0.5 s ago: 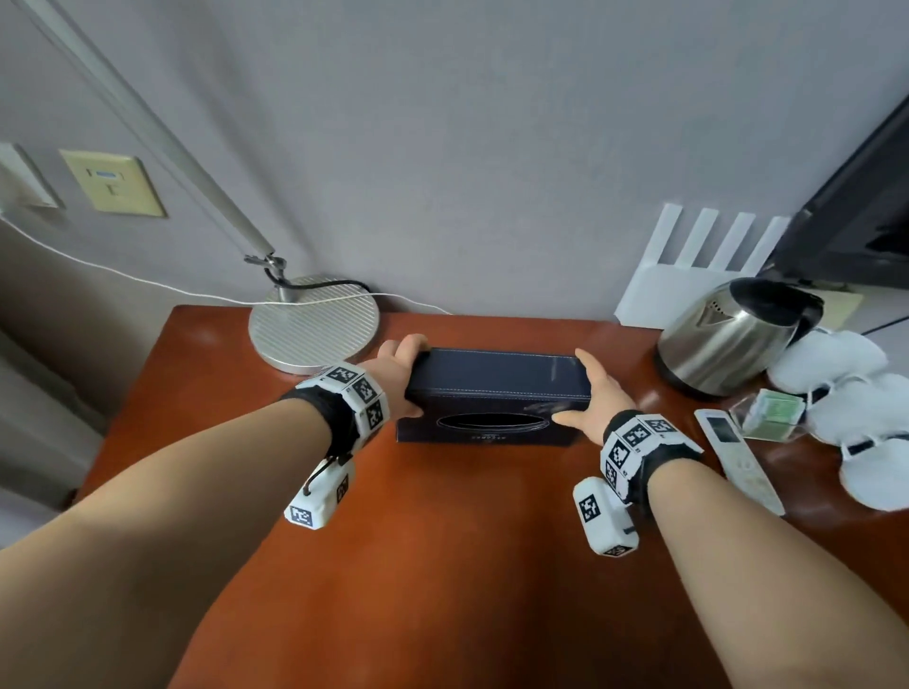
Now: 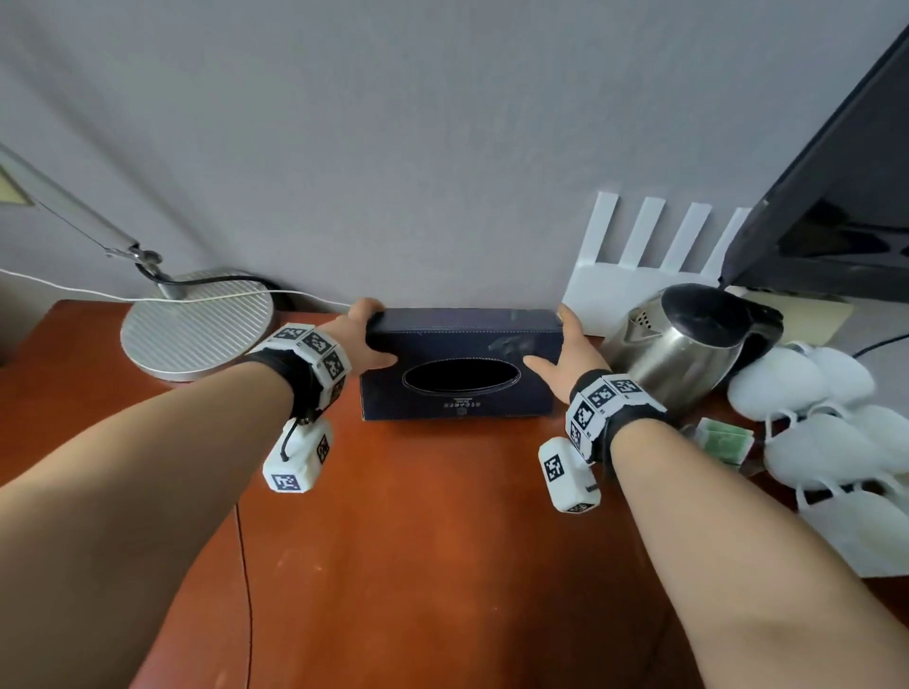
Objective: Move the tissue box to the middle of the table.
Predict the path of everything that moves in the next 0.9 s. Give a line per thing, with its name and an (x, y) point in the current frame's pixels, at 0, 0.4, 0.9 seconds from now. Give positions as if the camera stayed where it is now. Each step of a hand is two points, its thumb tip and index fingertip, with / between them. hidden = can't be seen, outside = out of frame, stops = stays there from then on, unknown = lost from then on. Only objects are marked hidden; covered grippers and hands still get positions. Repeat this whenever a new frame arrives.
dark blue tissue box: (460, 365) (460, 345) (464, 365)
left hand: (393, 361)/(377, 310) (400, 346)/(359, 299) (402, 415)/(392, 328)
right hand: (528, 358)/(562, 304) (527, 357)/(546, 329) (524, 369)/(554, 337)

